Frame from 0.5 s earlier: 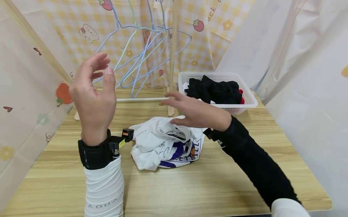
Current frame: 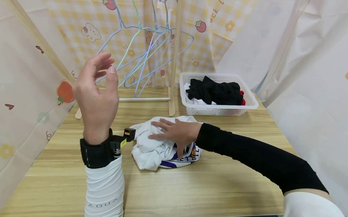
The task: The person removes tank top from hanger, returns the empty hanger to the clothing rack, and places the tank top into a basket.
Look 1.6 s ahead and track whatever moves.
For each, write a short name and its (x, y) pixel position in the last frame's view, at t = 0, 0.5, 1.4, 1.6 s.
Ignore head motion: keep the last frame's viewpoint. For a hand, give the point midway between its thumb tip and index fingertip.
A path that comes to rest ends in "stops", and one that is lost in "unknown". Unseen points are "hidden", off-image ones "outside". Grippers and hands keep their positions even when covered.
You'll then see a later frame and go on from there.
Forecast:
white basketball-print tank top: (165, 145) (161, 144) (174, 137) hidden
left hand: (107, 60) (111, 60) (115, 62) unknown
right hand: (161, 148) (155, 145) (169, 132) unknown

